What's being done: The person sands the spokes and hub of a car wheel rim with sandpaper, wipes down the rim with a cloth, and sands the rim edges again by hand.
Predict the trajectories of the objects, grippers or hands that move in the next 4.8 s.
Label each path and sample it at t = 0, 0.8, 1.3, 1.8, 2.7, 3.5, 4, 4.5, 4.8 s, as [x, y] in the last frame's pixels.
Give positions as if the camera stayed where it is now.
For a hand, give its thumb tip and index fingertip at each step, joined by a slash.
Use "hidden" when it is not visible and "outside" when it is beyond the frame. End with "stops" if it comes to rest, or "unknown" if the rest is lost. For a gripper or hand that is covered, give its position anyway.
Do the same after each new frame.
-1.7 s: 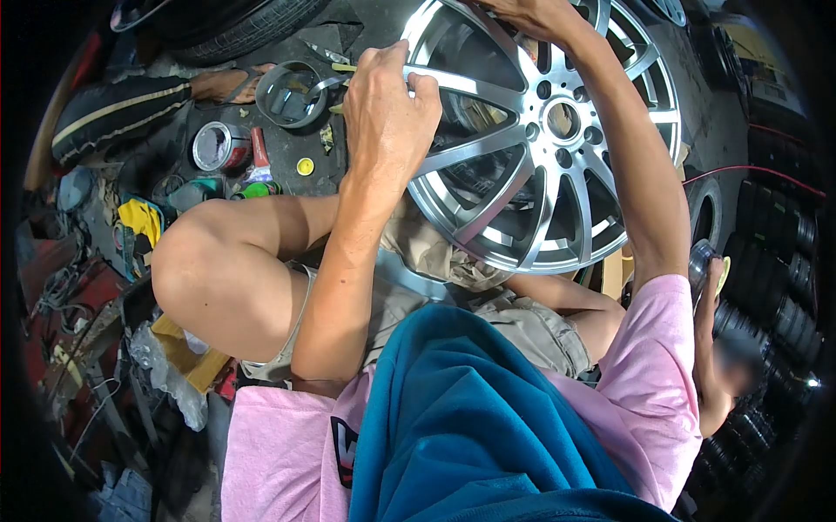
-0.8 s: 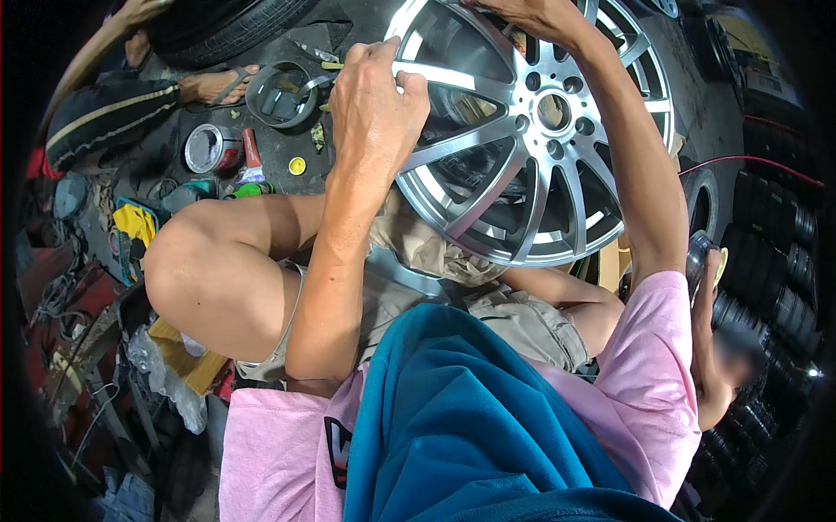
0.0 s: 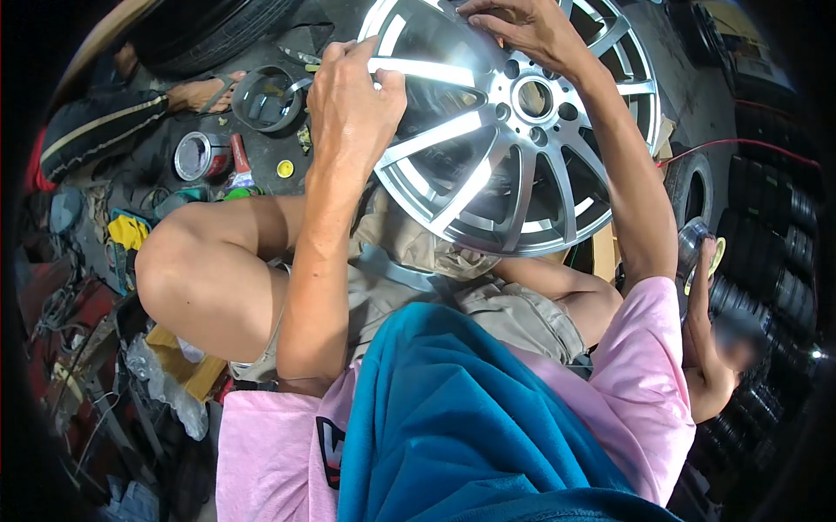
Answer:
small yellow-handled blade tool: [481, 18] [507, 38] [506, 28] [514, 27] hidden [516, 52] [525, 67] [522, 84] [516, 93]
right hand: [476, 19]/[469, 10] [497, 38]/[495, 33] [490, 26]/[487, 19] [491, 27]/[489, 19] [486, 22]/[482, 15] [508, 50]/[507, 45] [514, 64]/[509, 60] [508, 78]/[510, 70] [502, 82]/[506, 79]

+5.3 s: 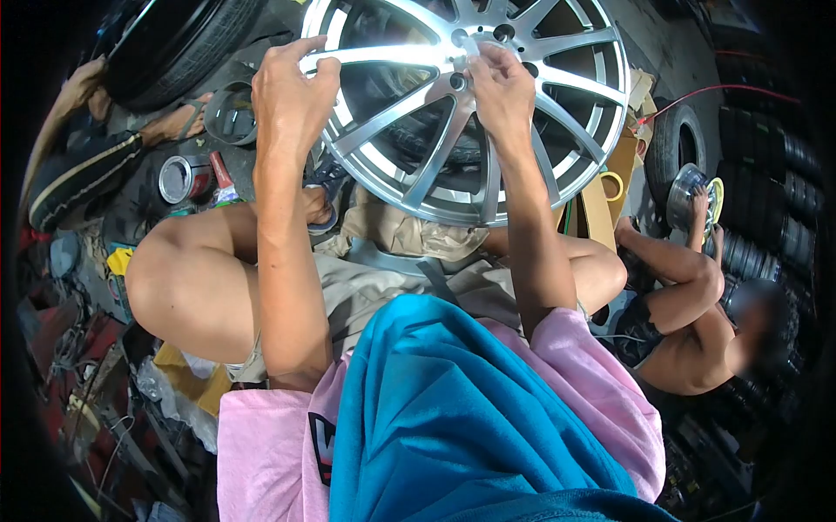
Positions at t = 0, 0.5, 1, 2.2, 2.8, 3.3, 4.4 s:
small yellow-handled blade tool: [470, 51] [465, 64] [442, 58] [386, 55] [353, 55] [336, 62] [335, 55]
left hand: [327, 60]/[320, 39] [420, 77]/[422, 63] [441, 98]/[437, 96] [386, 97]/[379, 96] [347, 101]/[340, 101] [323, 104]/[319, 106] [355, 136]/[345, 126]
right hand: [472, 58]/[472, 52] [456, 59]/[456, 56] [437, 61]/[441, 50] [379, 61]/[383, 47] [346, 62]/[350, 52] [327, 63]/[332, 54] [343, 56]/[341, 44]

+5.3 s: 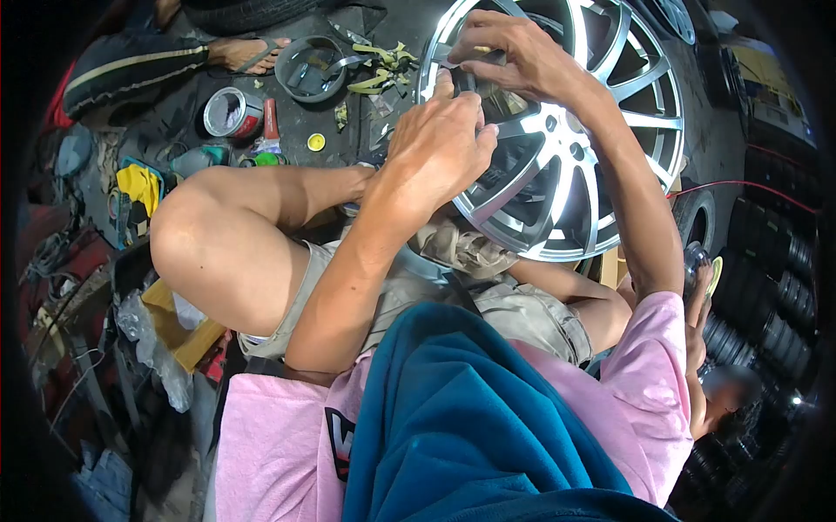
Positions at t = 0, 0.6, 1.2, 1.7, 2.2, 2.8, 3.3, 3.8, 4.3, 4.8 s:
small yellow-handled blade tool: [464, 54] [463, 55] [462, 52] [576, 43] [572, 99] [561, 91] [604, 213] [637, 221] [633, 235] [586, 218]
left hand: [491, 133]/[469, 122] [490, 130]/[468, 122] [490, 131]/[467, 127] [500, 127]/[477, 114] [566, 206]/[547, 198] [557, 203]/[540, 193] [575, 200]/[560, 197] outside [484, 62]/[466, 55] [425, 260]/[414, 243]
right hand: [464, 69]/[456, 54] [472, 66]/[461, 54] [463, 63]/[451, 51] [581, 52]/[575, 48] [566, 98]/[564, 89] [554, 98]/[556, 86] [585, 210]/[584, 202] [629, 213]/[626, 230] [627, 230]/[610, 236] [585, 227]/[577, 216]

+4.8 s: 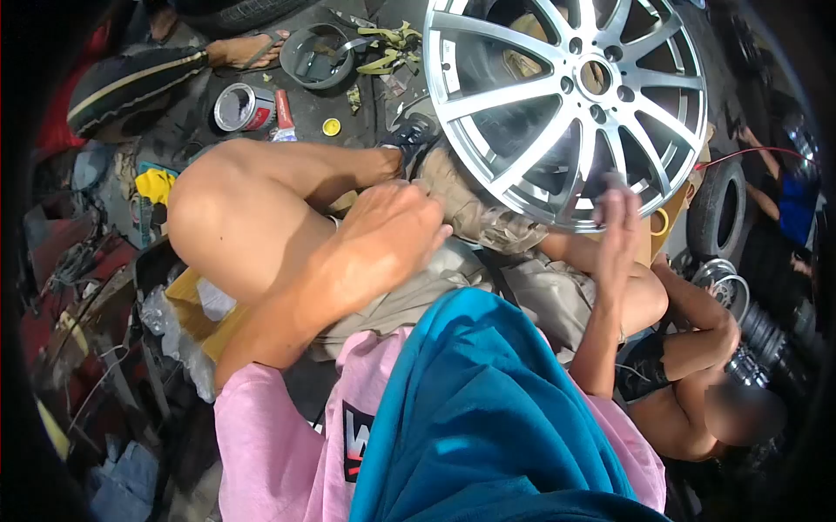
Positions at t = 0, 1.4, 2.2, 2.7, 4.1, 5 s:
small yellow-handled blade tool: [614, 183] [478, 134] [464, 134] [466, 115] [523, 144] [465, 140]
left hand: [441, 231]/[429, 215] [419, 220]/[420, 190] [451, 210]/[448, 188] [451, 204]/[446, 186] [463, 143]/[458, 124] [449, 153]/[458, 140]
right hand: [613, 192]/[604, 182] [485, 142]/[481, 129] [466, 145]/[466, 131] [469, 133]/[474, 124] [517, 152]/[526, 141] [463, 159]/[470, 139]

